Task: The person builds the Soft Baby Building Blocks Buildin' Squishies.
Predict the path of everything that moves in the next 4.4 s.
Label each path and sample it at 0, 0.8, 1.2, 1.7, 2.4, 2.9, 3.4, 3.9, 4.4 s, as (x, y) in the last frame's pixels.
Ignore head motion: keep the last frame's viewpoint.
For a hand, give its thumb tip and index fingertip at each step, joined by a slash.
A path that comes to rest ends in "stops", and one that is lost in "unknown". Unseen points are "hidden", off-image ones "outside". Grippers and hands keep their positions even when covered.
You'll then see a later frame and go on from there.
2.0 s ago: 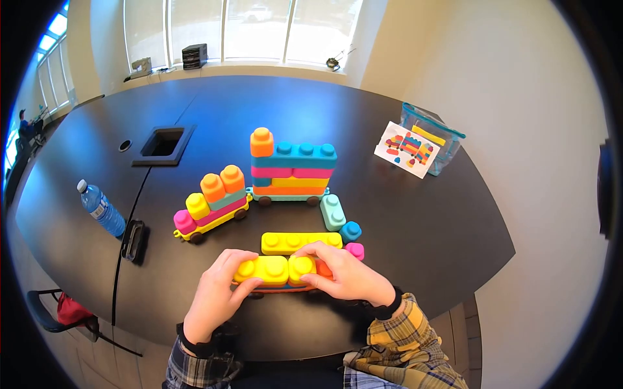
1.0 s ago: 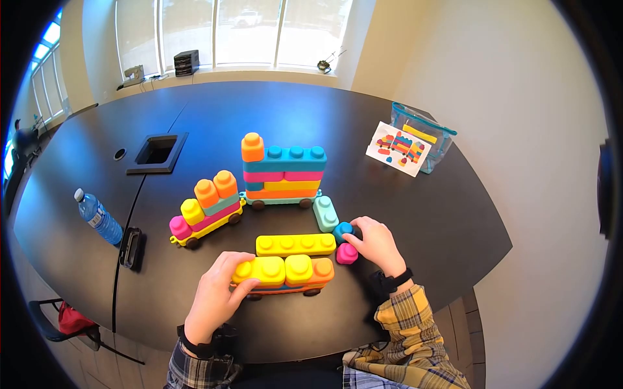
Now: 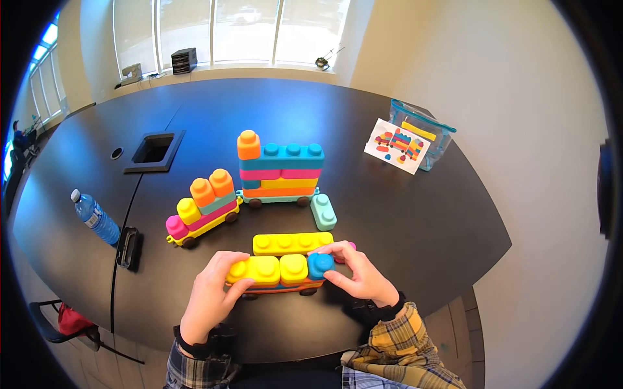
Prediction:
small blue block: (320, 265) (315, 282) stops
long yellow four-stud block: (292, 243) (293, 243) (297, 231) (275, 257) (277, 266) stops
left hand: (250, 280)/(244, 256) (247, 279)/(242, 257) (249, 279)/(242, 250) (233, 262)/(227, 234) (232, 271)/(229, 245) stops
right hand: (322, 272)/(318, 250) (325, 241)/(326, 226) (328, 228)/(332, 218) (316, 248)/(315, 235) (316, 265)/(319, 243) (313, 267)/(316, 243) (313, 268)/(316, 244) (314, 267)/(316, 244) (327, 228)/(324, 220)

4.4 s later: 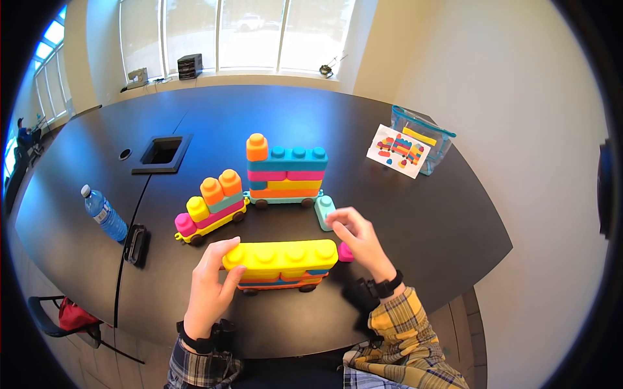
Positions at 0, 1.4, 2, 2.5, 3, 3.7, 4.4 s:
orange toy wagon with stacked blocks: (281, 280) (279, 282) (281, 282) (281, 282) (281, 283) (319, 274) (364, 234)
small blue block: (317, 272) (317, 272) (317, 272) (317, 272) (317, 272) (357, 271) (393, 242)
long yellow four-stud block: (280, 256) (280, 271) (281, 269) (282, 269) (281, 271) (322, 260) (373, 215)
mint two-stud block: (325, 213) (283, 251) (283, 250) (283, 250) (283, 250) (334, 242) (386, 200)
small pink block: (346, 253) hidden (349, 252) (341, 239) (330, 247) (376, 247) (413, 221)
left hand: (241, 264)/(236, 237) (243, 266)/(238, 239) (241, 265)/(236, 238) (240, 265)/(237, 238) (244, 267)/(238, 238) (283, 266)/(275, 243) (204, 248)/(194, 207)
right hand: (329, 222)/(326, 216) (300, 254)/(295, 232) (343, 260)/(342, 231) (341, 249)/(340, 215) (324, 269)/(318, 227) (340, 278)/(342, 248) (376, 250)/(385, 234)

